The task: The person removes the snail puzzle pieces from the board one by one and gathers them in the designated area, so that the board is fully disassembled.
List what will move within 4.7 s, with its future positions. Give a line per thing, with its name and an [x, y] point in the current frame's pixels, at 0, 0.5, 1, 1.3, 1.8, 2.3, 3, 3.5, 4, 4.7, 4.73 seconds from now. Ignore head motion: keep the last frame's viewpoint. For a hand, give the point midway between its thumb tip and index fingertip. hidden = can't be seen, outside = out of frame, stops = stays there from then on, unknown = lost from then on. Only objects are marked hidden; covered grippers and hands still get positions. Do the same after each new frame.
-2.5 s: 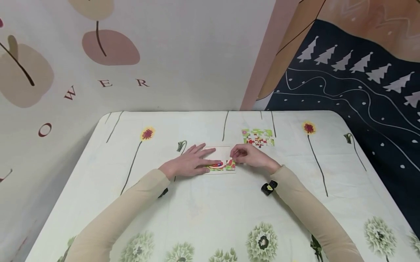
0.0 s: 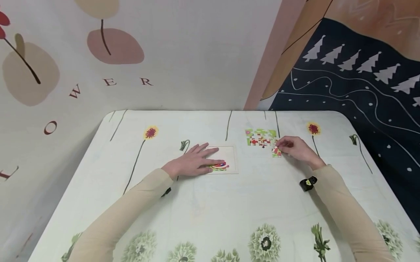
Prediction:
right hand: [273, 148] [273, 145] [258, 147] [247, 149] [227, 156] [220, 161] [219, 161] [220, 162] [221, 160] [225, 157] [225, 156]

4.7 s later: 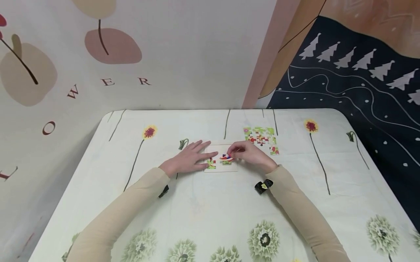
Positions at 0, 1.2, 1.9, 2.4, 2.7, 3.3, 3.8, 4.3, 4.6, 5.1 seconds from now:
striped snail shell puzzle piece: [226, 159] [248, 155] [259, 151] [263, 150] stops
right hand: [224, 155] [246, 151] [257, 146] [260, 145] [260, 146] [259, 147] [259, 147] [237, 153] [226, 156] [210, 158]

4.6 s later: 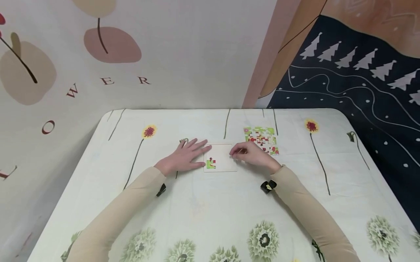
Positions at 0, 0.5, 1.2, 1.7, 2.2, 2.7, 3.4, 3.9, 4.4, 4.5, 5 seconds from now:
mostly green corner puzzle piece: [211, 164] [211, 164] [211, 164] [211, 164] [211, 164] [212, 164] [219, 162] [227, 158] [237, 154] [239, 153] [247, 150]
right hand: [226, 156] [210, 158] [206, 159] [206, 160] [206, 159] [207, 159] [215, 155] [224, 152] [233, 148] [235, 147] [243, 144]

